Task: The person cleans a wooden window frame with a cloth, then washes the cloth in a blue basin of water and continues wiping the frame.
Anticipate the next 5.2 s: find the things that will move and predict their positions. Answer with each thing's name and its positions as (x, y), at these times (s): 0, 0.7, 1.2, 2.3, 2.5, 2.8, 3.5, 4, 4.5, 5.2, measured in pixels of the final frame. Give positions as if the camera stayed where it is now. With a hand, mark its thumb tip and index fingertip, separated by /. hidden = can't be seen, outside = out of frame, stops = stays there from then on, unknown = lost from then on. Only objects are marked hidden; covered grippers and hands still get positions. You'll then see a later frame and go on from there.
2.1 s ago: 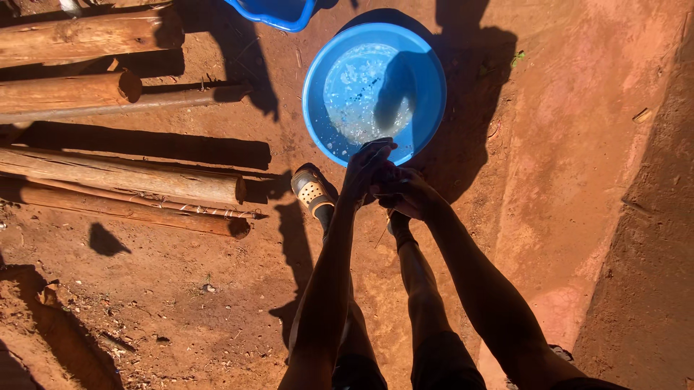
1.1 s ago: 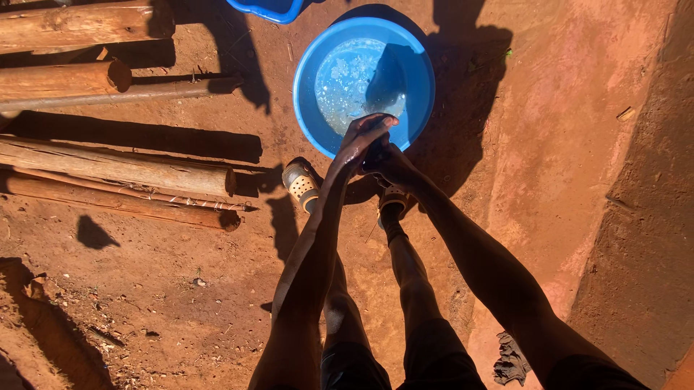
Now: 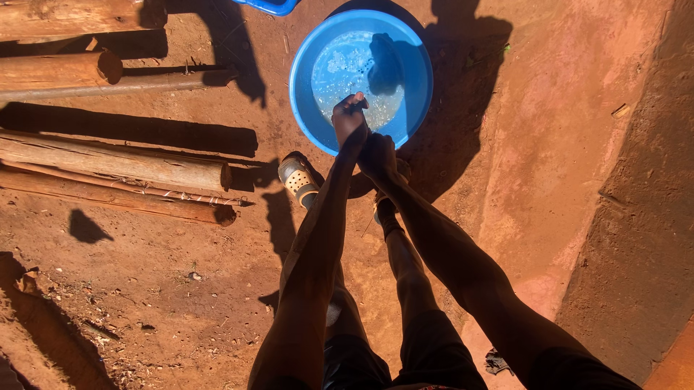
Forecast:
pink and green checked cloth: hidden (368, 175) (418, 296) hidden hidden hidden (397, 247) (499, 247) outside outside
left hand: (360, 94)/(367, 107) (351, 175)/(347, 161) (426, 287)/(417, 257) (500, 232)/(460, 257) (477, 172)/(439, 197) (455, 152)/(428, 174) (380, 248)/(354, 190) (393, 248)/(380, 249) outside/(460, 387) outside/(420, 389)
right hand: (352, 144)/(360, 144) (394, 173)/(380, 155) (458, 310)/(425, 263) (361, 232)/(380, 221) (361, 191)/(366, 187) (361, 178)/(367, 188) (485, 256)/(422, 199) (692, 263)/(570, 173) outside/(598, 334) outside

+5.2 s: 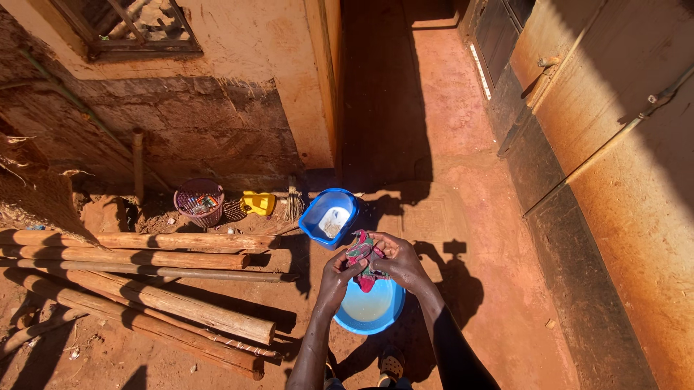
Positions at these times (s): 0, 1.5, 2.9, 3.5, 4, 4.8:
pink and green checked cloth: (364, 258) (367, 271) (357, 265) (362, 258) (360, 243) (366, 276)
left hand: (363, 262)/(363, 258) (361, 270)/(357, 253) (361, 261)/(359, 249) (354, 272)/(347, 242) (347, 267)/(347, 247) (383, 304)/(370, 259)
right hand: (370, 266)/(367, 237) (373, 271)/(370, 265) (361, 274)/(352, 241) (350, 252)/(355, 236) (382, 231)/(384, 210) (366, 291)/(362, 277)

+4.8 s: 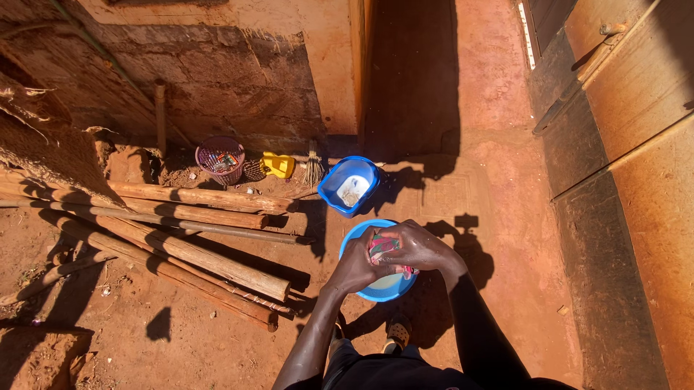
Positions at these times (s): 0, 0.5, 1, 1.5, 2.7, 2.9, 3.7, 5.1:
pink and green checked cloth: (383, 249) (384, 250) (395, 254) (389, 249) (387, 233) (381, 237) (313, 245) (238, 125)
left hand: (398, 280)/(389, 233) (385, 240)/(368, 229) (411, 241)/(410, 238) (392, 227)/(390, 228) (391, 218)/(383, 222) (385, 231)/(375, 235) (312, 245)/(307, 242) (210, 122)/(216, 130)
right hand: (381, 265)/(378, 248) (381, 261)/(370, 260) (371, 268)/(379, 272) (380, 263)/(391, 271) (386, 247)/(397, 240) (382, 248)/(393, 243) (322, 240)/(322, 240) (258, 111)/(257, 107)

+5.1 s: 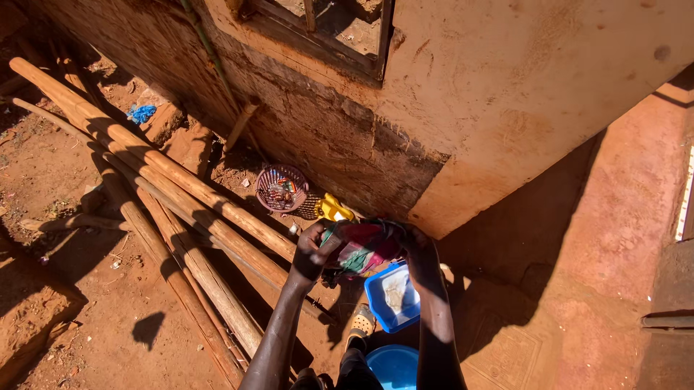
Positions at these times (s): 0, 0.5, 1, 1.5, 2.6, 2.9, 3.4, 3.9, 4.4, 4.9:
pink and green checked cloth: (363, 246) (344, 201) (312, 189) (248, 151) (187, 130) (221, 19) outside outside outside outside
left hand: (337, 235)/(336, 242) (324, 200)/(315, 186) (279, 183)/(275, 188) (256, 180)/(240, 155) (170, 103)/(180, 103) (187, 77)/(192, 67) outside outside outside outside
right hand: (393, 236)/(392, 225) (379, 179)/(372, 175) (352, 173)/(349, 176) (245, 148)/(259, 140) (200, 121)/(213, 113) (230, 12)/outside outside outside outside outside

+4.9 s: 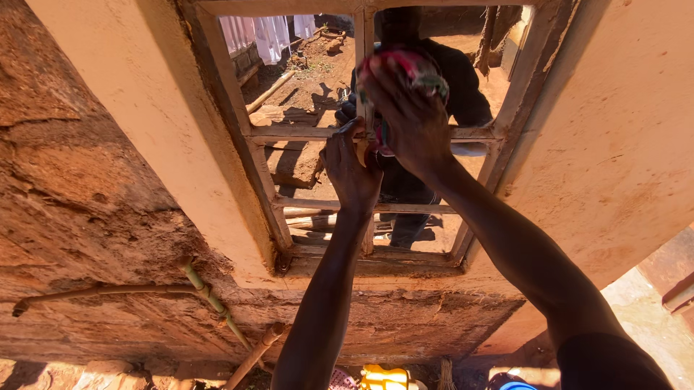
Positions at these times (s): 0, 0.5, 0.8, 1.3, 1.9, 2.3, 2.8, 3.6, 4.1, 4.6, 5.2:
pink and green checked cloth: (404, 82) (412, 114) (400, 188) (434, 176) (404, 180) (395, 189) (461, 175) (427, 272) (398, 231) (395, 224) (408, 259)
left hand: (368, 145)/(356, 123) (374, 138)/(357, 122) (367, 175)/(354, 156) (383, 214)/(374, 206) (372, 198)/(373, 201) (364, 196)/(368, 200) (380, 199)/(368, 203) (375, 231)/(369, 231) (373, 245)/(372, 244) (369, 244)/(369, 237) (371, 259)/(371, 249)
right hand: (386, 111)/(371, 76) (406, 131)/(407, 101) (392, 195)/(386, 177) (433, 173)/(423, 160) (398, 192)/(388, 178) (392, 193)/(379, 186) (473, 181)/(469, 157) (447, 246)/(454, 243) (391, 233)/(407, 220) (390, 230)/(394, 219) (410, 256)/(410, 249)

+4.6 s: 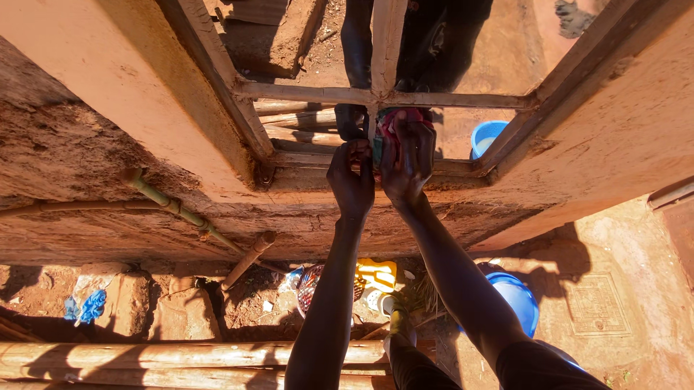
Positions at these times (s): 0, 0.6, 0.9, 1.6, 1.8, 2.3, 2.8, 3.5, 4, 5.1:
pink and green checked cloth: (399, 127) (412, 171) (443, 169) (397, 141) (433, 143) (436, 168) (466, 165) (379, 244) (374, 283) (416, 211)
left hand: (365, 154)/(365, 145) (367, 172)/(367, 160) (419, 197)/(411, 180) (388, 158)/(383, 151) (386, 152)/(379, 151) (387, 146)/(378, 153) (382, 147)/(376, 155) (373, 233)/(377, 230) (376, 274)/(366, 268) (422, 197)/(413, 185)
right hand: (393, 135)/(398, 119) (414, 167)/(415, 159) (455, 160)/(473, 151) (396, 143)/(426, 122) (430, 135)/(442, 126) (435, 164)/(454, 161) (453, 161)/(467, 155) (393, 229)/(381, 230) (383, 303)/(373, 260) (431, 213)/(440, 172)

